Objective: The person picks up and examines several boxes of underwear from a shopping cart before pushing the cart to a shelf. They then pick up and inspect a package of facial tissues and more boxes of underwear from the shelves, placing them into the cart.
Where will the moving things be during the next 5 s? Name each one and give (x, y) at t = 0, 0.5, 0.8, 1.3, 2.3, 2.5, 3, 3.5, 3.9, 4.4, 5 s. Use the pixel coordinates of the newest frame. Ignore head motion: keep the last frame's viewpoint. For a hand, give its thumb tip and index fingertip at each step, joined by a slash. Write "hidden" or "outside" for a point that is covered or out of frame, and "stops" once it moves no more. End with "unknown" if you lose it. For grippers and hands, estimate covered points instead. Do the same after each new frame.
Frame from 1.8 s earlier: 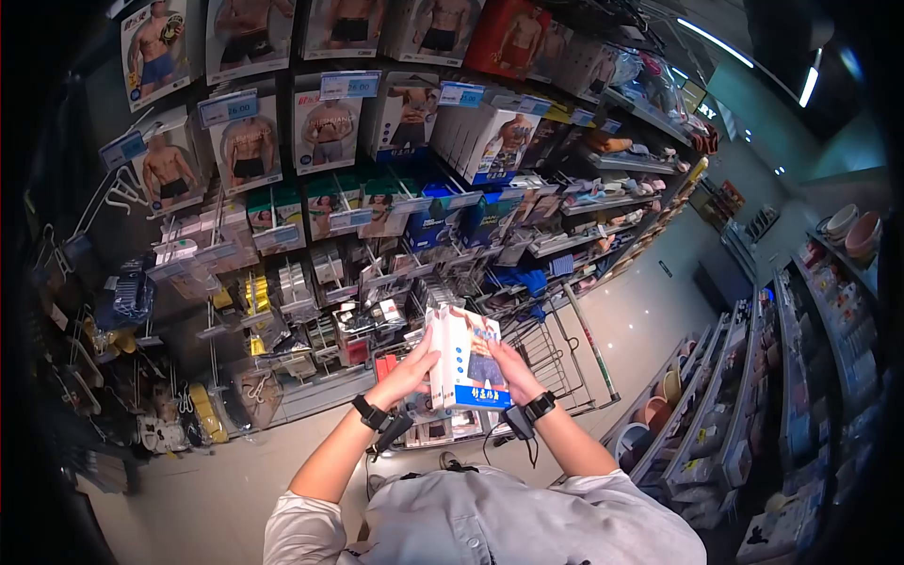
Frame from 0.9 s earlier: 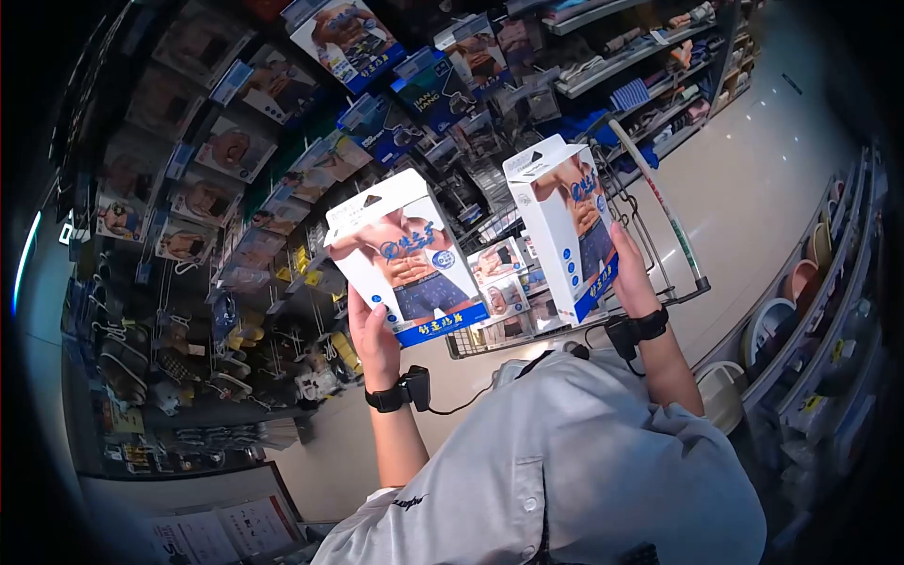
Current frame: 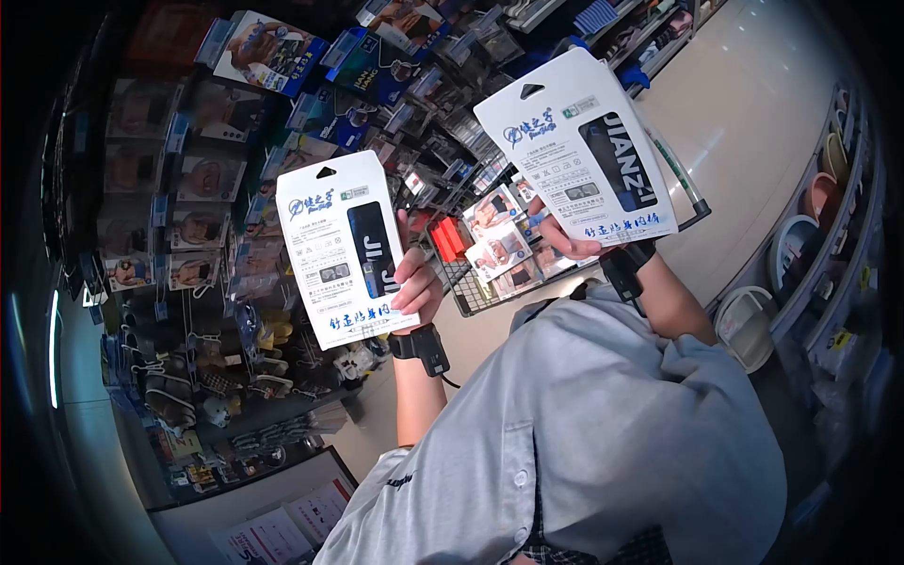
white and blue box of navy underwear: (346, 251) (334, 321) (340, 343) (363, 298) (332, 321) (344, 314) (368, 310) (365, 301) (333, 324) (343, 319) (355, 321)
white and blue box of navy underwear: (579, 150) (465, 194) (444, 212) (434, 253) (423, 241) (402, 261) (409, 292) (407, 277) (383, 294) (348, 313) (361, 315)
left hand: (364, 253)/(405, 213) (335, 321)/(376, 275) (333, 345)/(372, 296) (362, 325)/(354, 313) (332, 355)/(313, 339) (324, 331)/(330, 324) (351, 318)/(363, 313) (348, 313)/(360, 306) (332, 327)/(333, 319) (326, 350)/(318, 329) (348, 356)/(338, 334)
right hand: (586, 168)/(535, 212) (478, 203)/(461, 256) (461, 215)/(444, 274) (464, 232)/(450, 222) (447, 249)/(434, 225) (418, 246)/(419, 241) (414, 277)/(412, 281) (417, 268)/(413, 270) (389, 284)/(390, 274) (368, 298)/(368, 287) (382, 296)/(386, 294)

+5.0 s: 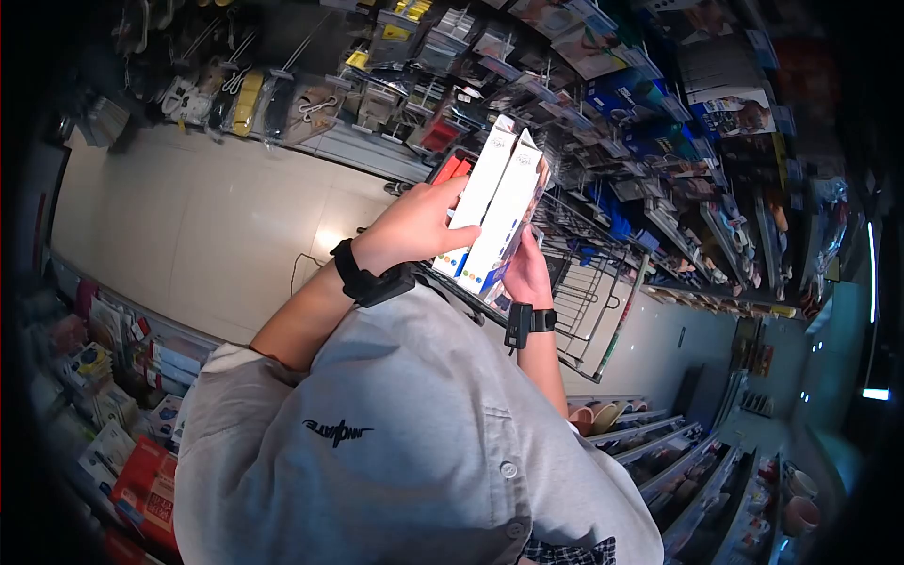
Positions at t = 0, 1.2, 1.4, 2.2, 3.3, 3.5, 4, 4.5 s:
white and blue box of navy underwear: (479, 194) (386, 154) (381, 155) (363, 155) (496, 209) (499, 247) (553, 247) hidden
white and blue box of navy underwear: (510, 215) (577, 240) (580, 244) (578, 248) (537, 233) (530, 267) (557, 290) (518, 266)
left hand: (470, 230)/(480, 191) (391, 140)/(442, 157) (400, 143)/(448, 162) (392, 133)/(422, 132) (512, 194)/(510, 192) (528, 233)/(521, 237) (550, 291)/(541, 281) (513, 273)/(507, 277)
right hand: (526, 226)/(509, 215) (579, 238)/(528, 219) (584, 241)/(529, 222) (560, 240)/(545, 222) (564, 247)/(558, 237) (543, 282)/(537, 271) (565, 301)/(570, 284) (544, 285)/(541, 286)

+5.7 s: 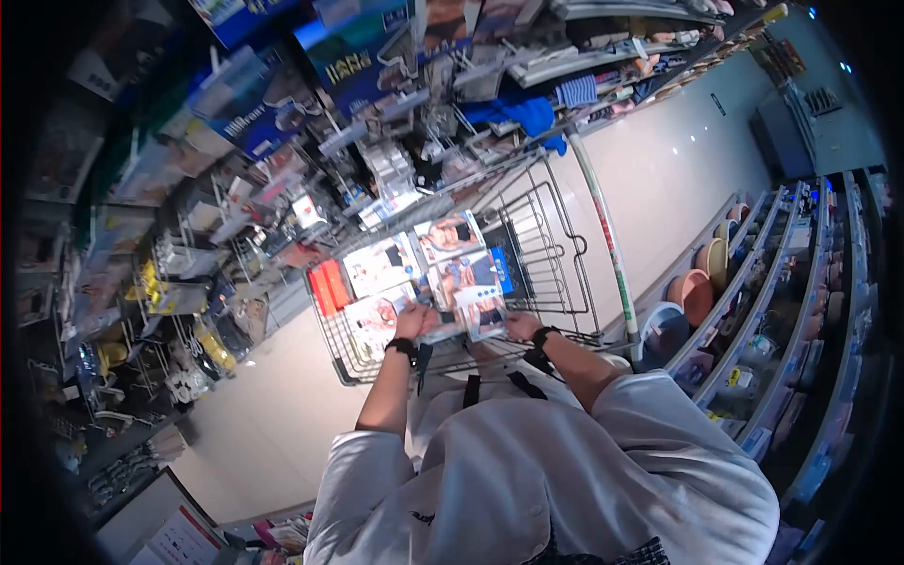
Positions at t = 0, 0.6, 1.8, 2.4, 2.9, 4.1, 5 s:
white and blue box of camouflage underwear: outside outside outside (410, 203) (526, 358) (637, 326) (594, 338)
white and blue box of camouflage underwear: hidden hidden hidden (307, 201) (443, 345) (577, 388) (505, 413)
left hand: (424, 305)/(430, 308) (169, 316)/(179, 299) unknown
right hand: (501, 323)/(506, 330) (452, 213)/(439, 207) unknown

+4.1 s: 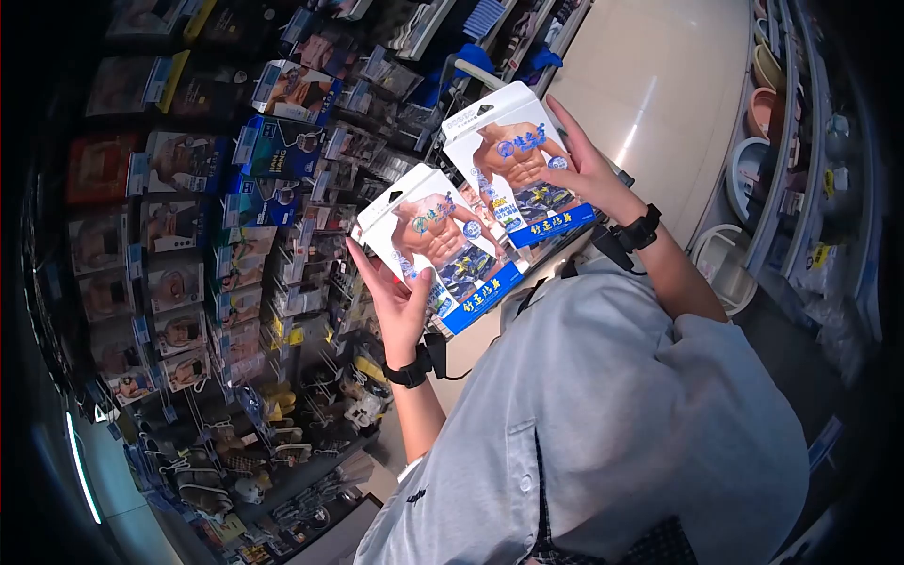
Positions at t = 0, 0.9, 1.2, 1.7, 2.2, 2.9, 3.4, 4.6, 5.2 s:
white and blue box of camouflage underwear: (520, 167) (534, 203) (502, 219) (496, 220) (485, 202) (500, 206) (463, 228) (394, 337) (392, 348)
white and blue box of camouflage underwear: (438, 250) (423, 295) (410, 310) (407, 312) (398, 326) (393, 322) (424, 310) (351, 344) (352, 366)
left hand: (426, 272)/(351, 244) (408, 311)/(361, 293) (380, 327)/(356, 318) (387, 331)/(396, 317) (382, 342)/(393, 323) (380, 348)/(385, 329) (407, 342)/(413, 336) (352, 358)/(332, 340) (346, 367)/(342, 347)
right hand: (545, 172)/(549, 102) (542, 194)/(525, 163) (517, 182)/(512, 151) (504, 170)/(500, 166) (505, 167)/(495, 175) (503, 174)/(485, 186) (490, 201)/(489, 205) (393, 331)/(379, 311) (380, 356)/(383, 340)

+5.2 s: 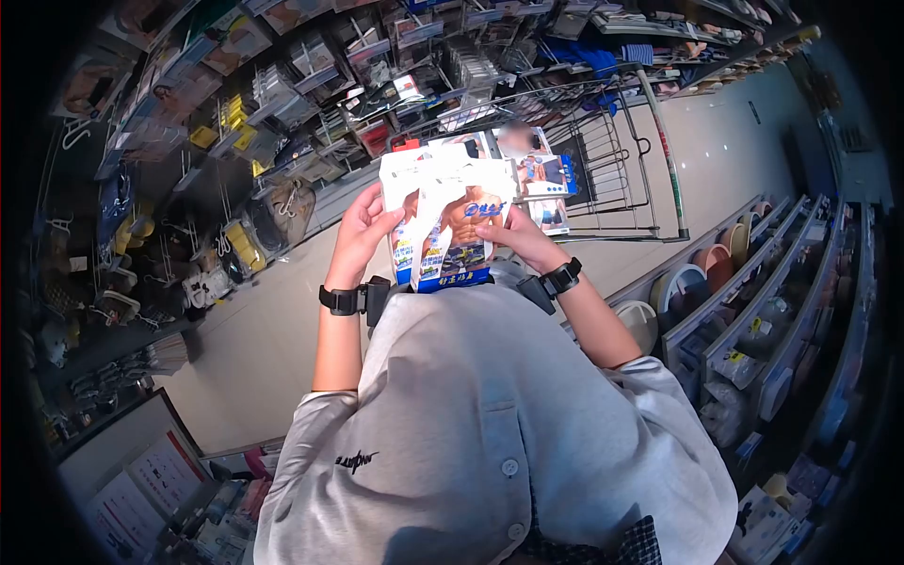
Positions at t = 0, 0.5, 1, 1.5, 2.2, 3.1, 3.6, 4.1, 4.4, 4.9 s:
white and blue box of camouflage underwear: (463, 226) (517, 153) (575, 126) (548, 122) (518, 131) (525, 131) (504, 138) (503, 123) (501, 118) (494, 140)
white and blue box of camouflage underwear: (403, 216) (394, 192) (246, 209) (269, 214) (250, 217) (271, 220) (271, 216) (262, 200) (277, 193) (375, 155)
left hand: (401, 211)/(398, 181) (365, 218)/(354, 189) (237, 191)/(252, 168) (269, 191)/(299, 162) (251, 214)/(278, 173) (271, 209)/(286, 177) (264, 219)/(292, 184) (264, 216)/(285, 176) (280, 207)/(319, 171) (357, 181)/(353, 158)
right hand: (479, 227)/(471, 209) (531, 176)/(532, 146) (612, 134)/(577, 112) (544, 130)/(503, 121) (531, 128)/(434, 150) (513, 140)/(470, 153) (508, 153)/(469, 163) (518, 141)/(470, 147) (520, 134)/(466, 154) (527, 148)/(515, 131)

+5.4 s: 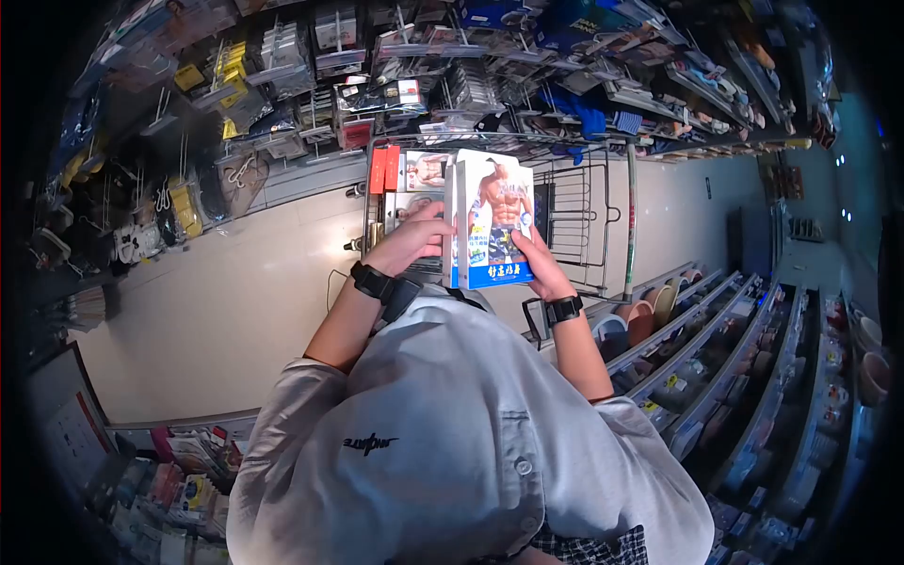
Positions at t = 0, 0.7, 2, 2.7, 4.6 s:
white and blue box of camouflage underwear: (496, 220) (515, 260) (506, 253) (506, 253) hidden
left hand: (455, 225)/(463, 212) (492, 239)/(489, 213) (483, 257)/(458, 240) (367, 232)/(348, 210) outside
right hand: (513, 233)/(514, 213) (535, 262)/(516, 232) (525, 267)/(521, 265) (512, 293)/(512, 282) (715, 15)/outside

